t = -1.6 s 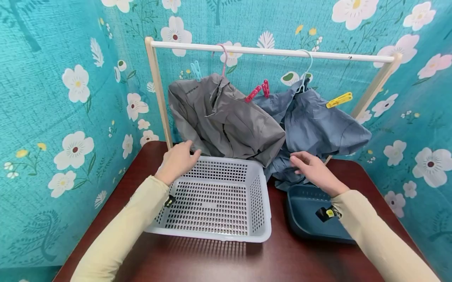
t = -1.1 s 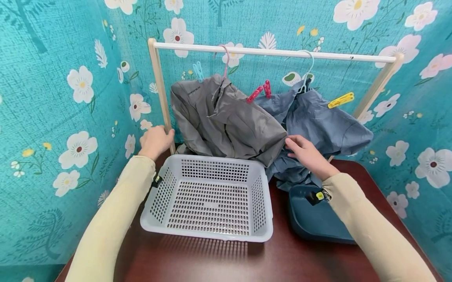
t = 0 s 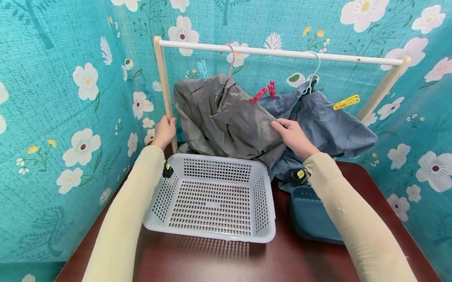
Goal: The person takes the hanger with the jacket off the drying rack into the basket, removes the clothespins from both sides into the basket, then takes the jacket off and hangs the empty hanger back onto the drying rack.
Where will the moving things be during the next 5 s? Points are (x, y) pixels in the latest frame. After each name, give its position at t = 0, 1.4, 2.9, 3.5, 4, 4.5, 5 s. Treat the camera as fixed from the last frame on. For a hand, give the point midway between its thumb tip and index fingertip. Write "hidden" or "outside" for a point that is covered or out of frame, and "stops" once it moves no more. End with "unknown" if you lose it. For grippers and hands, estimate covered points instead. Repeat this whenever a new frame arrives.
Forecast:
gray jacket: (230, 122) (239, 123) (244, 123) (247, 135) (247, 147) (249, 151) (248, 151)
pink hanger: (230, 77) (245, 73) (249, 71) (253, 92) (245, 115) (241, 123) (240, 124)
red clothespin: (258, 96) (280, 89) (287, 87) (291, 107) (283, 125) (280, 131) (279, 132)
light blue clothespin: (203, 70) (214, 68) (216, 69) (219, 91) (213, 116) (209, 124) (207, 128)
left hand: (177, 121) (177, 121) (176, 120) (176, 122) (170, 115) (207, 136) (207, 141)
right hand: (278, 127) (298, 121) (310, 121) (314, 139) (311, 152) (305, 155) (301, 153)

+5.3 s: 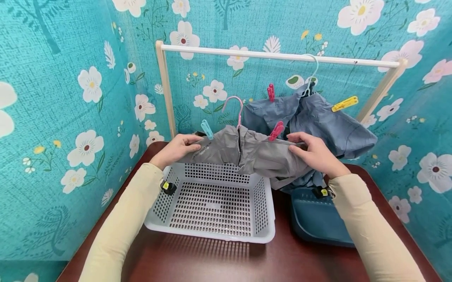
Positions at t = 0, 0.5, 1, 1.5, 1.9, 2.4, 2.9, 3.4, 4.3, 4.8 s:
red clothespin: (276, 132) (277, 134) (282, 133) (309, 144) (319, 179) (308, 201) (299, 208) (299, 210) stops
right hand: (292, 142) (284, 128) (290, 125) (314, 138) (323, 171) (313, 194) (304, 205) (303, 207) (305, 189) (282, 172)

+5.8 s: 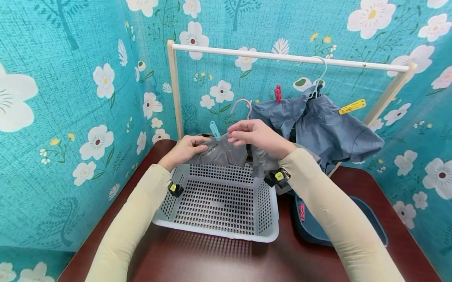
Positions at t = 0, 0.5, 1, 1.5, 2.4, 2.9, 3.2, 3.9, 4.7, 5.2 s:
gray jacket: (244, 155) (239, 154) (239, 155) (240, 155) (252, 156) stops
pink hanger: (249, 118) (251, 114) (252, 120) (251, 117) (244, 128) stops
light blue clothespin: (215, 131) (216, 131) (218, 133) (220, 132) (263, 157) (289, 180) (305, 184) (314, 195) (318, 206) (316, 211)
right hand: (234, 132) (224, 123) (218, 126) (219, 124) (264, 147) (291, 171) (306, 177) (317, 187) (319, 201) (318, 206)

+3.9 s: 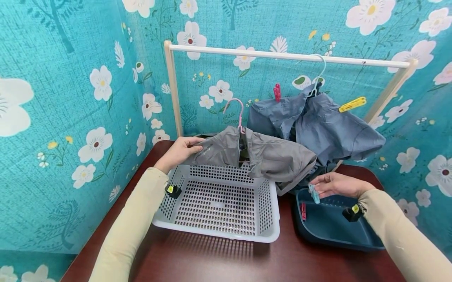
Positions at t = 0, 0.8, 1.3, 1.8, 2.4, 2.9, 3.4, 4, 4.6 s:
light blue clothespin: (314, 194) (318, 205) (317, 211) (316, 214) stops
left hand: (209, 144) (208, 144) (209, 144) (209, 144) (208, 144) (209, 144) (211, 144) (221, 136) (222, 138)
right hand: (318, 186) (320, 200) (319, 205) (318, 210) (324, 205) (301, 175) (276, 137) (262, 140) (275, 134)

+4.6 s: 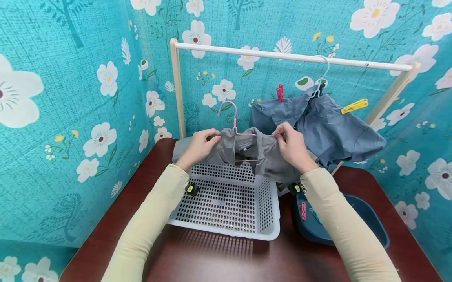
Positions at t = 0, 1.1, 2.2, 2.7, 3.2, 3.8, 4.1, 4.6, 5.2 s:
pink hanger: (235, 130) (235, 130) (228, 132) (228, 132) (226, 130) (226, 130) (226, 130) (220, 130) (220, 129)
right hand: (278, 134) (286, 143) (287, 145) (283, 153) (296, 146) (290, 147) (295, 146) stops

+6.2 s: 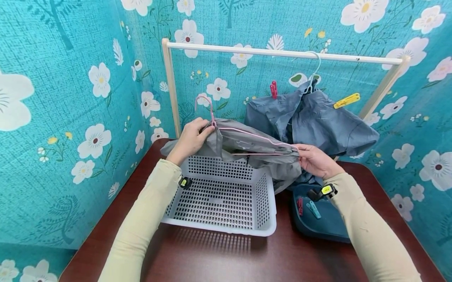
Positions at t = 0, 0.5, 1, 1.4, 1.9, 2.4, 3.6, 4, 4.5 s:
gray jacket: (242, 147) (239, 147) (237, 147) (230, 148) (231, 155) (234, 160) (238, 163) stops
pink hanger: (214, 125) (211, 120) (214, 119) (217, 119) (222, 125) (225, 130) (231, 134) (238, 133) (249, 130)
left hand: (213, 131) (211, 126) (214, 125) (221, 117) (227, 126) (229, 132) (231, 134) (228, 129) (224, 135)
right hand: (295, 148) (291, 147) (271, 157) (253, 167) (239, 183) (246, 174) (283, 154) (290, 154) (302, 152)

